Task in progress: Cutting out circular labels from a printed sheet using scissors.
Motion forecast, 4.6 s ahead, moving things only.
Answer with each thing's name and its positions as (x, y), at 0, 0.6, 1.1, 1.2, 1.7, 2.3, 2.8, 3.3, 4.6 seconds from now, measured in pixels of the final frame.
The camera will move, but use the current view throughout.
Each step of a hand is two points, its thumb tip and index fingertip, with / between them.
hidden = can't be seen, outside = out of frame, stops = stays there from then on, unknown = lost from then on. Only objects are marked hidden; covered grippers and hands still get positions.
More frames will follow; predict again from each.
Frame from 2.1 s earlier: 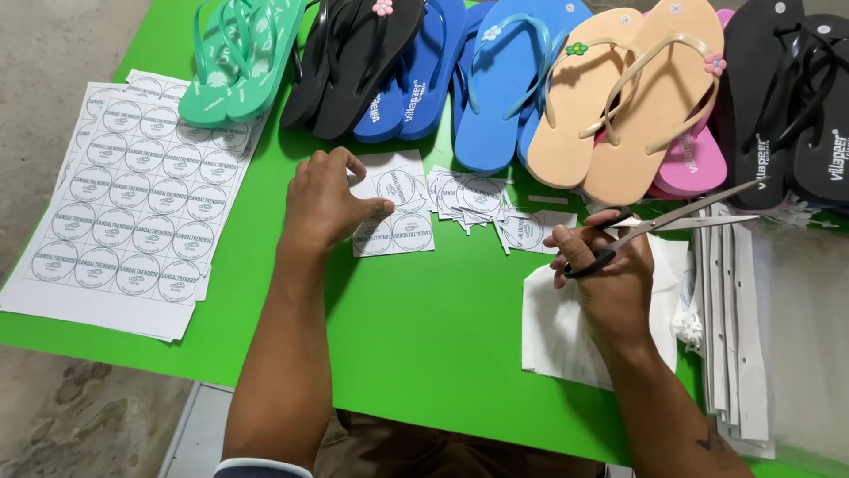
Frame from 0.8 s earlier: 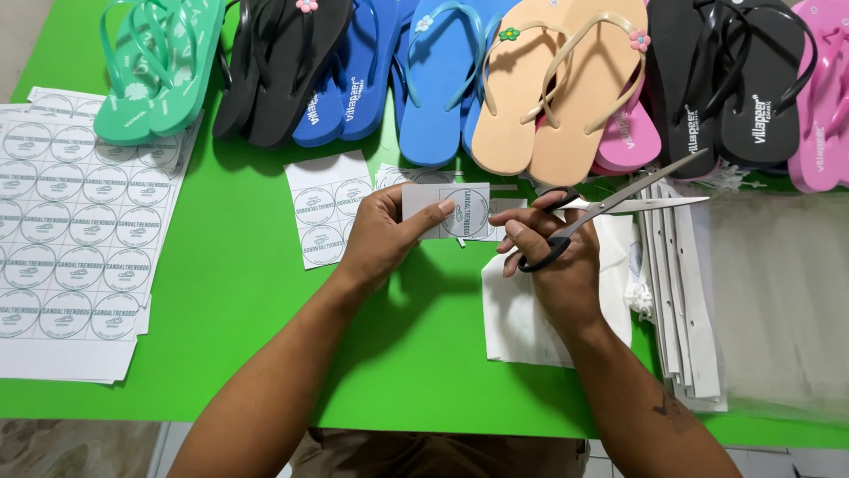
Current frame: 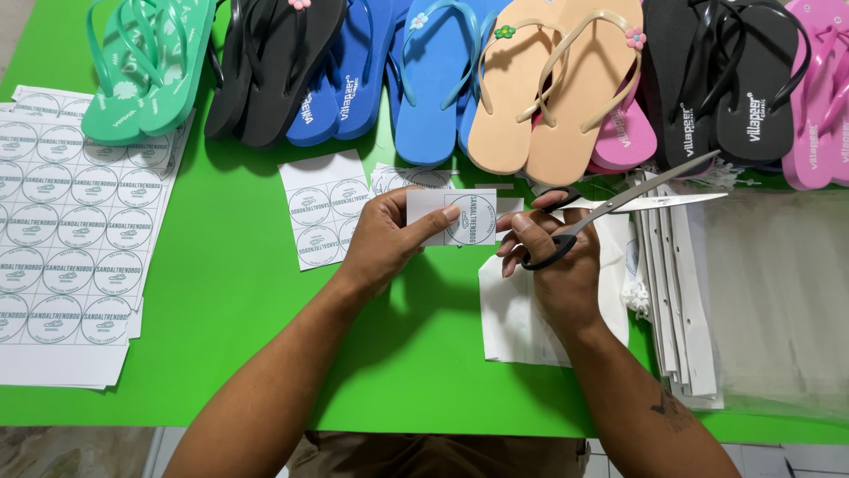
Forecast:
black-handled scissors: (601, 210) (586, 220) (518, 219) (497, 225) (502, 218) (578, 213) (586, 215) (593, 216) (468, 243)
small paper label with one circular logo: (459, 216) (461, 215) (422, 183) (421, 183) (429, 191) (467, 249) (469, 249) (473, 219) (428, 179)
left hand: (465, 210)/(456, 210) (479, 231)/(458, 236) (446, 192)/(438, 194) (445, 196)/(437, 193) (450, 204)/(440, 195) (468, 274)/(457, 269) (461, 252)/(455, 246) (470, 231)/(459, 232) (435, 184)/(424, 195)
right hand: (520, 216)/(536, 205) (499, 227)/(530, 207) (495, 247)/(471, 258) (475, 263)/(460, 281) (483, 249)/(467, 278) (487, 239)/(518, 208) (495, 230)/(530, 211) (503, 224)/(537, 208) (458, 287)/(471, 315)

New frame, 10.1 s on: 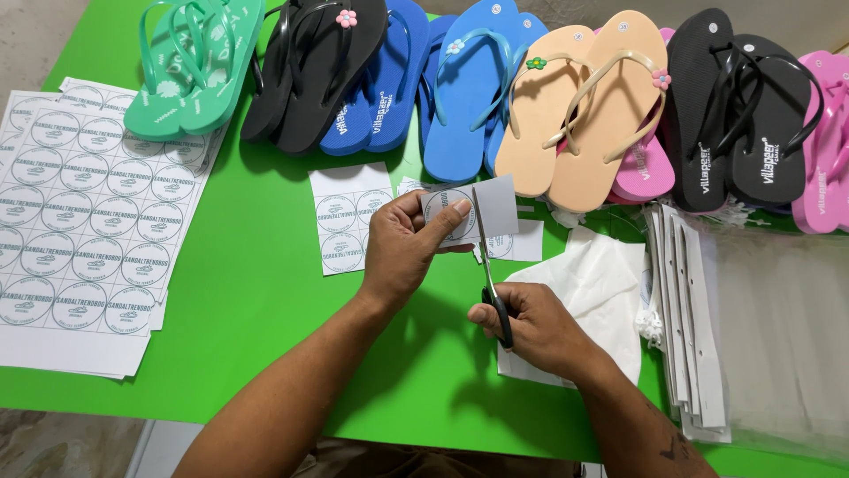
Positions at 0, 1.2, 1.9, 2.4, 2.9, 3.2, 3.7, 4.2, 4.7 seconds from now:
black-handled scissors: (486, 262) (613, 237) (653, 244) (614, 242) (597, 235) (566, 236) (502, 260) stops
small paper label with one circular logo: (459, 212) (481, 258) (539, 220) (506, 232) (490, 232) (471, 211) (465, 210) stops
left hand: (468, 202)/(456, 212) (495, 266)/(482, 215) (466, 199)/(480, 218) (504, 240)/(493, 247) (496, 236)/(484, 244) (478, 218)/(468, 221) (473, 210)/(467, 212) stops
right hand: (468, 305)/(488, 333) (523, 243)/(553, 233) (574, 228)/(608, 236) (538, 241)/(571, 242) (525, 246)/(546, 244) (531, 256)/(503, 261) (490, 297)/(488, 330) (486, 299)/(488, 335) (484, 299)/(489, 338)

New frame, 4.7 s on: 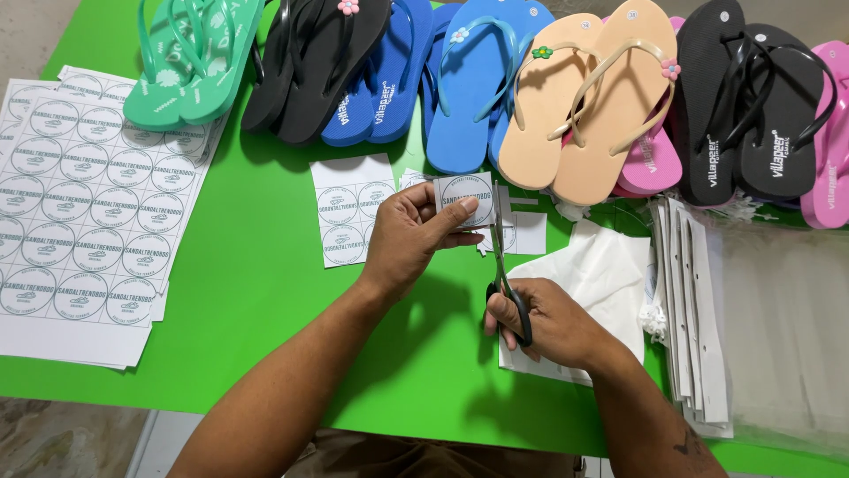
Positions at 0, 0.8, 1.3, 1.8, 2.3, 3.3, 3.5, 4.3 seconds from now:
black-handled scissors: (499, 256) (497, 253) (496, 251) (495, 251) (492, 254) (495, 251) (495, 250) (620, 237)
small paper label with one circular logo: (464, 200) (463, 200) (460, 199) (459, 199) (453, 202) (460, 208) (460, 207) (493, 257)
left hand: (476, 201)/(465, 207) (475, 199)/(464, 205) (471, 197)/(462, 201) (472, 195)/(463, 198) (469, 194)/(464, 197) (477, 201)/(470, 205) (477, 201)/(471, 205) (509, 262)/(502, 261)
right hand: (487, 292)/(491, 331) (484, 291)/(491, 332) (481, 291)/(491, 330) (479, 291)/(492, 330) (475, 293)/(491, 331) (475, 290)/(491, 330) (474, 289)/(490, 326) (526, 247)/(566, 232)

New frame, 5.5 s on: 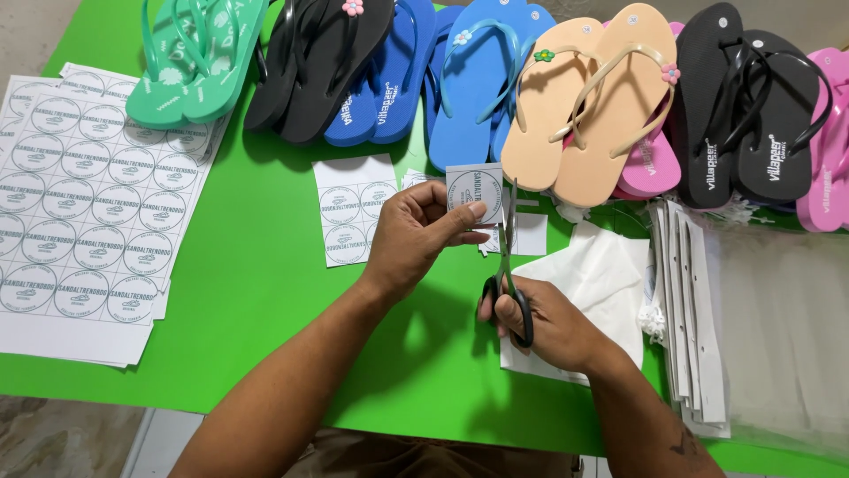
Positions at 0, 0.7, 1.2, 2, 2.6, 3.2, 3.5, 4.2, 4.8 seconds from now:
black-handled scissors: (505, 252) (502, 251) (501, 250) (500, 250) (499, 250) (491, 254) (491, 254) (494, 250) (622, 235)
small paper label with one circular logo: (475, 194) (474, 194) (475, 196) (472, 194) (470, 193) (458, 199) (457, 200) (463, 203) (494, 247)
left hand: (480, 208)/(468, 214) (483, 205)/(471, 213) (485, 206)/(471, 215) (485, 203)/(473, 211) (483, 200)/(471, 211) (469, 193)/(463, 203) (469, 190)/(463, 201) (474, 198)/(466, 208) (509, 247)/(499, 251)
right hand: (496, 292)/(486, 317) (492, 290)/(488, 320) (490, 288)/(489, 322) (486, 290)/(488, 324) (485, 289)/(490, 325) (479, 295)/(488, 327) (476, 295)/(488, 328) (476, 292)/(486, 325) (540, 245)/(553, 242)

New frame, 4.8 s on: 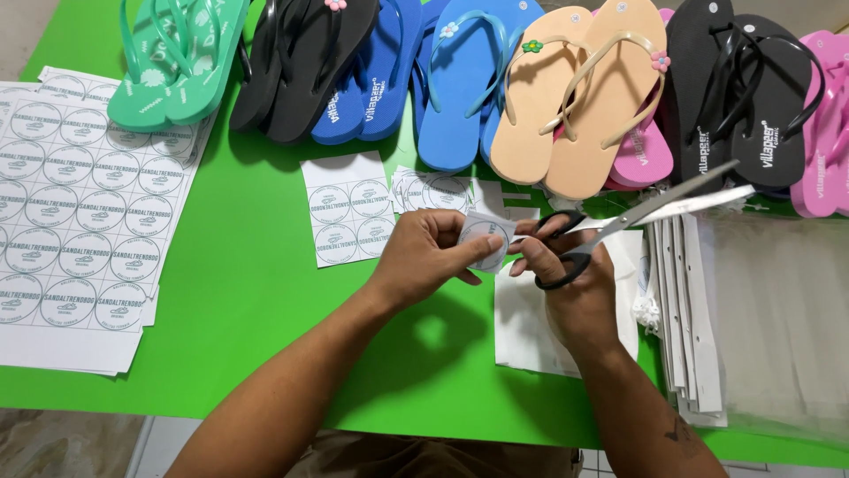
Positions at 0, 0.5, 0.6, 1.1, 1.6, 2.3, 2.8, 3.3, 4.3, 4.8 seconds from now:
black-handled scissors: (613, 227) (610, 235) (618, 237) (596, 230) (484, 266) (498, 248) (494, 248) (493, 248) (490, 246) (483, 250)
small paper label with one circular logo: (484, 243) (493, 234) (497, 229) (465, 189) (440, 168) (463, 190) (459, 189) (458, 189) (454, 190) (446, 196)
left hand: (498, 242)/(489, 247) (488, 210)/(485, 218) (502, 229)/(491, 223) (470, 197)/(463, 205) (441, 181)/(435, 189) (468, 194)/(457, 205) (466, 193)/(455, 204) (466, 192)/(455, 203) (463, 188)/(454, 197) (460, 184)/(450, 200)
right hand: (531, 240)/(544, 236) (520, 240)/(555, 227) (527, 237)/(561, 225) (540, 242)/(530, 240) (474, 314)/(498, 338) (484, 288)/(485, 319) (477, 288)/(487, 321) (477, 287)/(488, 324) (475, 288)/(489, 325) (466, 296)/(485, 329)

